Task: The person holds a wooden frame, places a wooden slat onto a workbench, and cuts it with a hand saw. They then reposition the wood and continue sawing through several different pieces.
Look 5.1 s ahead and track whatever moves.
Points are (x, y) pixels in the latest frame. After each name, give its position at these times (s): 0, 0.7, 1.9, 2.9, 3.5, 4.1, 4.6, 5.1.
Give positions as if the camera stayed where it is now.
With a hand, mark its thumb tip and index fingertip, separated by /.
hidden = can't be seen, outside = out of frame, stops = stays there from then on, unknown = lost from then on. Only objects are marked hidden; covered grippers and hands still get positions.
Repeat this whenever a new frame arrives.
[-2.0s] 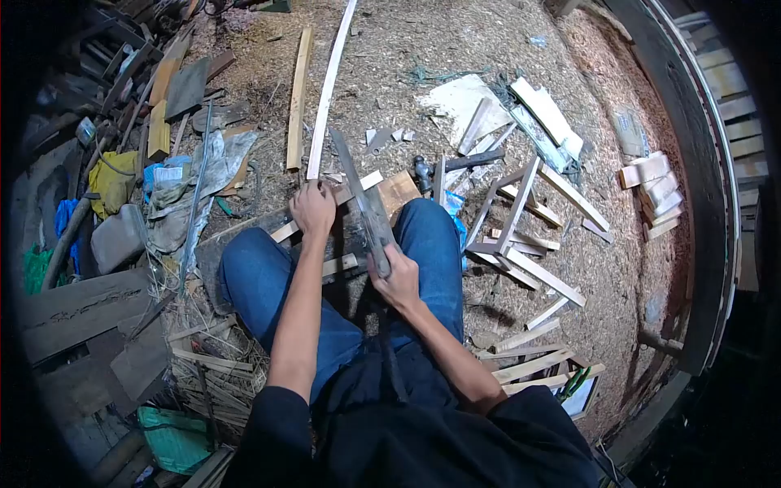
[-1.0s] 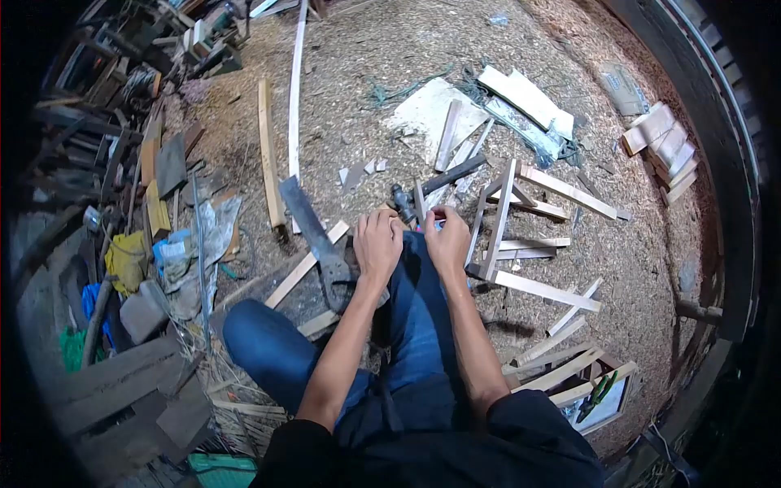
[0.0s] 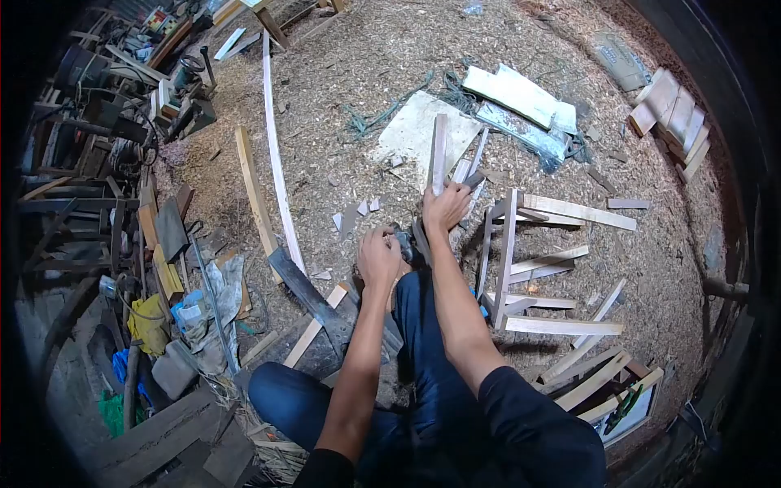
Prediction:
hand saw: (312, 303) (312, 303) (312, 303) (321, 298) (330, 314) (335, 320) (349, 328) (349, 335)
long pale wooden slat: (315, 326) (315, 326) (315, 326) (308, 327) (314, 319) (317, 317) (317, 314) (320, 310)
short pinkish wooden slat: (439, 154) (406, 265) (406, 278) (379, 282) stops
left hand: (391, 237)/(388, 231) (383, 265)/(382, 250) (415, 279)/(395, 267) (304, 343)/(290, 331) (308, 339)/(300, 325) (300, 304)/(307, 313) stops
right hand: (431, 191)/(449, 186) (425, 340)/(443, 323) (420, 326)/(433, 318) (341, 369)/(342, 352) (339, 371)/(345, 361) (347, 368)/(355, 365) (367, 372)/(377, 374) (360, 373)/(368, 375)

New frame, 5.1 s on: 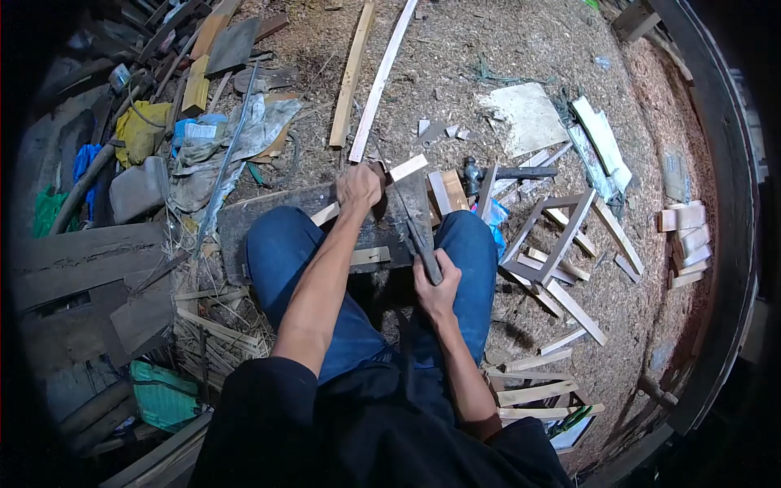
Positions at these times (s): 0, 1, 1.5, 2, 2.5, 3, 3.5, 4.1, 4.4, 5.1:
hand saw: (410, 220) (397, 212) (406, 210) (400, 198) (407, 213) (398, 190) (403, 220) (397, 197) (394, 193) (399, 200)
right hand: (419, 257)/(427, 263) (396, 248)/(407, 256) (408, 253)/(418, 263) (398, 239)/(409, 241) (407, 256)/(412, 248) (397, 231)/(406, 228) (402, 262)/(412, 260) (400, 243)/(409, 243) (398, 240)/(406, 239) (401, 247)/(409, 247)

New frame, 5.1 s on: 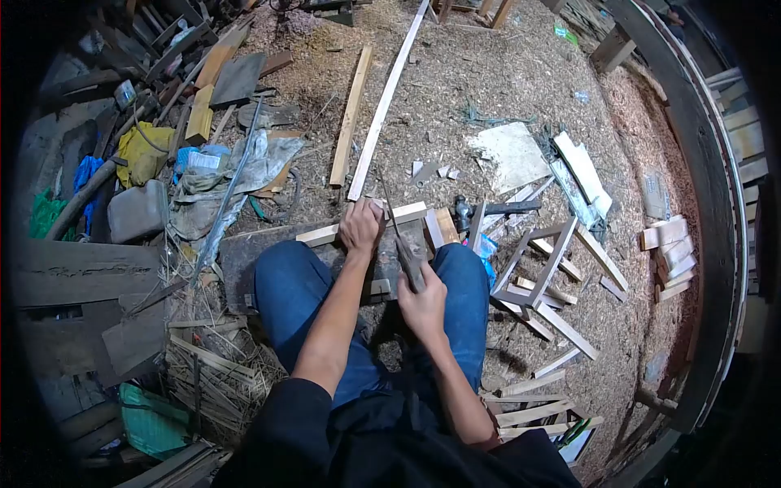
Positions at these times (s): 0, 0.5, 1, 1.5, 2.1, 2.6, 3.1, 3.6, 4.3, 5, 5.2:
hand saw: (399, 235) (403, 246) (391, 224) (391, 227) (401, 252) (386, 217) (393, 238) (397, 250) (401, 254) (403, 269) (389, 234)
right hand: (406, 275)/(413, 276) (404, 285)/(413, 285) (400, 260)/(409, 260) (399, 267)/(408, 266) (412, 297)/(420, 299) (398, 255)/(406, 255) (401, 278)/(407, 276) (403, 288)/(412, 286) (408, 299)/(414, 289) (411, 318)/(416, 312) (397, 275)/(405, 272)

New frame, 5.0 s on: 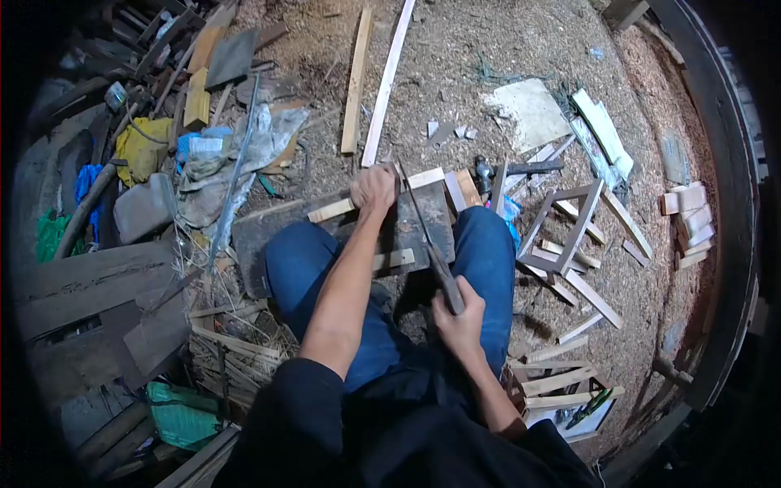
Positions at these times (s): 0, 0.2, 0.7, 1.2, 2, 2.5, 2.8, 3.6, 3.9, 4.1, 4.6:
hand saw: (428, 242) (411, 204) (417, 217) (426, 235) (425, 245) (424, 243) (414, 229) (408, 196) (412, 194) (411, 203) (418, 191)
left hand: (386, 163)/(380, 179) (387, 165)/(379, 180) (385, 163)/(378, 182) (386, 165)/(379, 181) (388, 166)/(380, 182) (389, 164)/(381, 182) (387, 168)/(379, 183) (386, 170)/(380, 178) (398, 192)/(391, 179) (390, 196)/(389, 182) (398, 195)/(391, 183)
right hand: (440, 293)/(444, 286) (423, 247)/(431, 244) (423, 260)/(431, 255) (434, 284)/(439, 269) (436, 295)/(443, 296) (426, 295)/(435, 286) (419, 267)/(427, 263) (420, 237)/(427, 233) (425, 238)/(434, 233) (422, 244)/(430, 240) (430, 236)/(439, 238)

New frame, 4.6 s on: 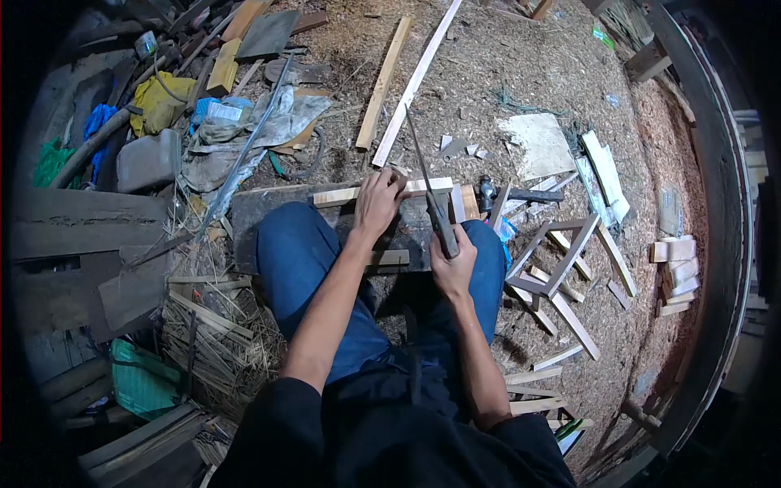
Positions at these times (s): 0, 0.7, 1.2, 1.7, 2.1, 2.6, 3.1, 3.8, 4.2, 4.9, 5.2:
hand saw: (430, 190) (428, 209) (436, 208) (427, 215) (426, 217) (425, 219) (426, 230) (432, 224) (430, 228) (432, 227) (425, 224)
left hand: (408, 193)/(403, 180) (403, 180)/(398, 177) (406, 192)/(406, 177) (412, 200)/(404, 185) (405, 187)/(399, 176) (401, 172)/(390, 183) (401, 171)/(390, 184) (401, 172)/(391, 183) (401, 187)/(400, 179) (403, 200)/(401, 181) (405, 167)/(397, 170)
right hand: (434, 234)/(442, 238) (434, 252)/(441, 255) (440, 253)/(447, 258) (433, 257)/(440, 268) (431, 262)/(438, 262) (429, 264)/(438, 269) (429, 276)/(436, 278) (438, 266)/(445, 270) (433, 272)/(440, 273) (435, 273)/(441, 275) (428, 267)/(434, 269)

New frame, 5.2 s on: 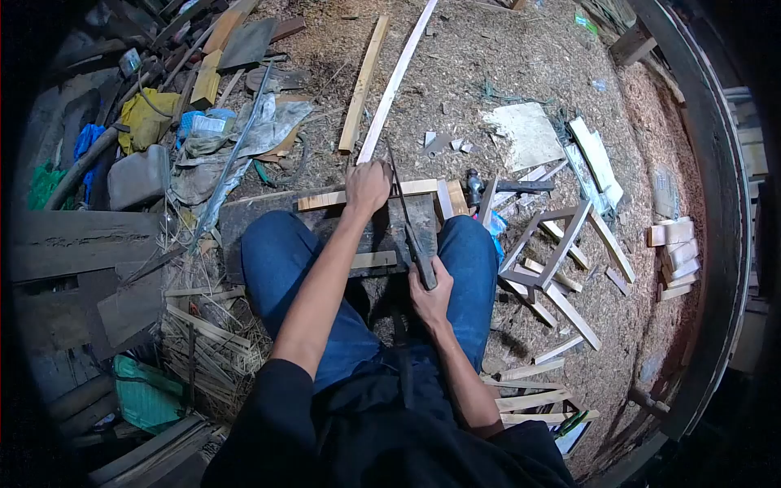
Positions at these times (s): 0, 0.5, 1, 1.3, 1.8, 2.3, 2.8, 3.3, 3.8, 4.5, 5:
hand saw: (408, 222) (410, 213) (409, 207) (409, 215) (416, 220) (417, 219) (416, 220) (415, 210) (416, 228) (419, 222) (405, 195)
left hand: (385, 167)/(379, 169) (383, 167)/(376, 184) stops
right hand: (413, 266)/(419, 268) (414, 254)/(421, 259) (416, 251)/(422, 251) (417, 257)/(425, 258) (426, 260)/(433, 260) (428, 264)/(433, 263) (428, 264)/(437, 267) (419, 248)/(429, 245) (420, 267)/(430, 261) (429, 272)/(437, 268) (418, 238)/(423, 237)

